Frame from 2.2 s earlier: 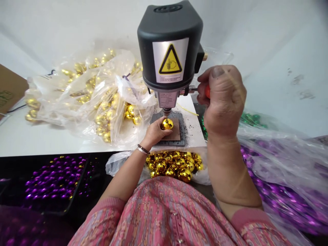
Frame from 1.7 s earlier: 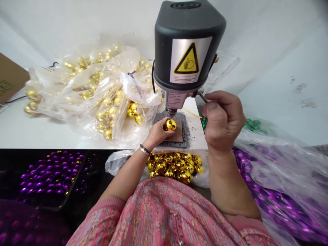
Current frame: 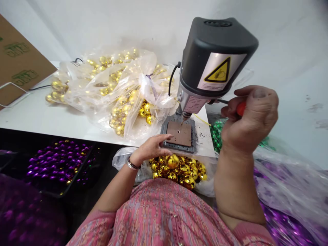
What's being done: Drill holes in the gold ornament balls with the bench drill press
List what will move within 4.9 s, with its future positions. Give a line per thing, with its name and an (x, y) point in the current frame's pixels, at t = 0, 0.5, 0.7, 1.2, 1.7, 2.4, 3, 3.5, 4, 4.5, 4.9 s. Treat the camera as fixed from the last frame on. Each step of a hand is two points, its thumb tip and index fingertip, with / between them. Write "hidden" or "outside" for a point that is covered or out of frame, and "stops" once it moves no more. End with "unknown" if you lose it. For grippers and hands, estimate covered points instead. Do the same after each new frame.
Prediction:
drill press lever with red knob: (241, 108) (239, 111) (239, 111) (248, 89) (248, 61) (252, 75) (233, 109) (226, 112) (224, 119) (246, 98) (248, 97)
gold ornament ball: hidden (149, 119) (149, 117) (168, 128) (173, 127) (179, 128) (180, 128) (180, 129) (181, 128) (179, 130) (174, 143)
left hand: (171, 150)/(173, 137) (154, 120)/(151, 118) (155, 120)/(150, 116) (170, 132)/(167, 121) (176, 132)/(173, 123) (180, 135)/(180, 123) (180, 135)/(181, 125) (180, 135)/(181, 124) (180, 136)/(181, 124) (179, 137)/(180, 124) (172, 150)/(176, 135)
right hand: (258, 89)/(238, 95) (257, 93)/(235, 97) (254, 94)/(233, 97) (268, 58)/(242, 80) (264, 29)/(246, 55) (267, 47)/(252, 71) (235, 104)/(224, 102) (227, 112)/(218, 110) (219, 122)/(214, 119) (260, 83)/(236, 87) (264, 76)/(239, 84)

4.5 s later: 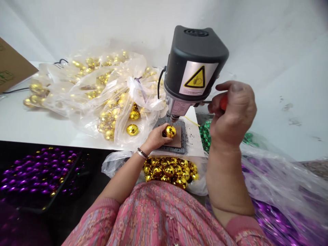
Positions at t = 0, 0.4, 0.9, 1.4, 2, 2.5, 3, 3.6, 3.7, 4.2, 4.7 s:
drill press lever with red knob: (224, 103) (226, 101) (223, 106) (222, 107) (225, 85) (226, 69) (229, 74) (214, 116) (212, 117) (210, 121) (208, 123)
gold ornament ball: (170, 132) (165, 145) hidden hidden hidden hidden hidden hidden hidden hidden hidden
gold ornament ball: (132, 130) (132, 130) (132, 129) (129, 125) (163, 128) (167, 128) (170, 130) stops
left hand: (170, 139)/(170, 126) (164, 153)/(167, 138) (132, 129)/(132, 124) (134, 126)/(133, 117) (167, 130)/(162, 124) (170, 134)/(167, 124) (171, 137)/(171, 123) stops

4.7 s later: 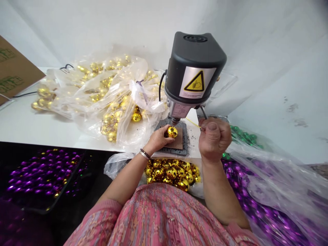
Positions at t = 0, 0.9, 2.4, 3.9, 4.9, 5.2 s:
drill press lever with red knob: (208, 124) (223, 108) hidden (211, 118) (204, 125) (221, 106)
gold ornament ball: (172, 133) (166, 151) hidden hidden hidden hidden
gold ornament ball: (136, 117) (136, 117) (163, 131) (172, 132) stops
left hand: (173, 139)/(172, 127) (164, 157)/(167, 140) (168, 132)/(164, 130) (175, 138)/(173, 129) stops
right hand: (208, 126)/(203, 128) (241, 87)/(217, 103) unknown

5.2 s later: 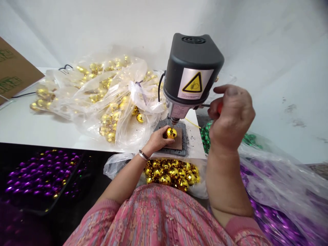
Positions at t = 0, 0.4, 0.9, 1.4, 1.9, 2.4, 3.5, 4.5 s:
drill press lever with red knob: (219, 107) (221, 106) (220, 111) (219, 113) (218, 115) (217, 116) (216, 119) (215, 122)
gold ornament ball: (171, 134) (162, 161) hidden hidden hidden hidden hidden hidden
gold ornament ball: (140, 118) (140, 118) (142, 117) (134, 125) outside hidden hidden hidden
left hand: (173, 140)/(171, 127) (159, 152)/(160, 137) (146, 120)/(144, 115) (131, 124)/(136, 125) (10, 127)/(25, 119) (126, 126)/(120, 116) (85, 122)/(85, 121) (135, 129)/(136, 122)
right hand: (230, 92)/(212, 94) (236, 86)/(215, 94) (231, 93)/(214, 99) (233, 95)/(215, 101) (233, 96)/(218, 101) (228, 100)/(214, 104) (228, 107)/(212, 109) (224, 112)/(209, 113)

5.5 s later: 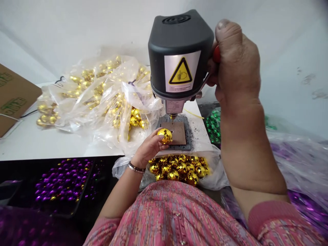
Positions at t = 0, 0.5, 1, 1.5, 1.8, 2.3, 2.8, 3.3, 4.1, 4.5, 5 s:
drill press lever with red knob: (217, 54) (217, 53) (217, 53) (211, 105) (208, 111) (205, 114) (202, 119) (216, 103) (215, 107) stops
gold ornament ball: (165, 136) (167, 127) (172, 128) (172, 128) (173, 129) (174, 128) (173, 129) (169, 153) hidden hidden hidden
gold ornament ball: hidden hidden hidden hidden hidden hidden hidden hidden (140, 121) (143, 134) (163, 132)
left hand: (165, 135)/(165, 132) (172, 129)/(169, 127) (174, 134)/(172, 122) (176, 135)/(174, 125) (176, 135)/(174, 124) (176, 135)/(174, 125) (176, 135)/(173, 125) (165, 151)/(165, 137) (153, 124)/(146, 121) (147, 139)/(142, 124) (167, 137)/(162, 126)
right hand: (226, 20)/(211, 49) outside/(209, 51) (229, 15)/(210, 52) (214, 93)/(215, 112) (207, 106)/(202, 115) (203, 116)/(197, 109) (203, 119)/(196, 117) (223, 80)/(209, 89) (221, 87)/(208, 96) (221, 89)/(208, 97) (221, 90)/(206, 99)

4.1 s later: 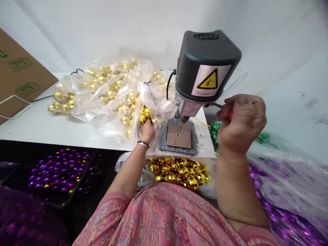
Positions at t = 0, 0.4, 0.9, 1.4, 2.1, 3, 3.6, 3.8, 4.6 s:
drill press lever with red knob: (231, 114) (230, 116) (230, 114) (231, 111) (228, 117) (217, 122) (235, 104) (234, 106) (231, 113)
gold ornament ball: (148, 120) (152, 132) (170, 133) (175, 132) (179, 131) (179, 131) (176, 134) (168, 162) hidden
left hand: (160, 125)/(154, 121) (156, 138)/(152, 123) (174, 139)/(170, 128) (177, 137)/(175, 127) (181, 138)/(181, 128) (180, 138)/(180, 128) (178, 143)/(179, 131) (163, 148)/(165, 137) unknown
right hand: (239, 97)/(224, 103) (239, 98)/(224, 105) (239, 99)/(222, 106) (238, 100)/(221, 105) (237, 106)/(219, 108) (216, 123)/(211, 118) (249, 80)/(228, 88) (250, 85)/(229, 95) (243, 97)/(226, 103)

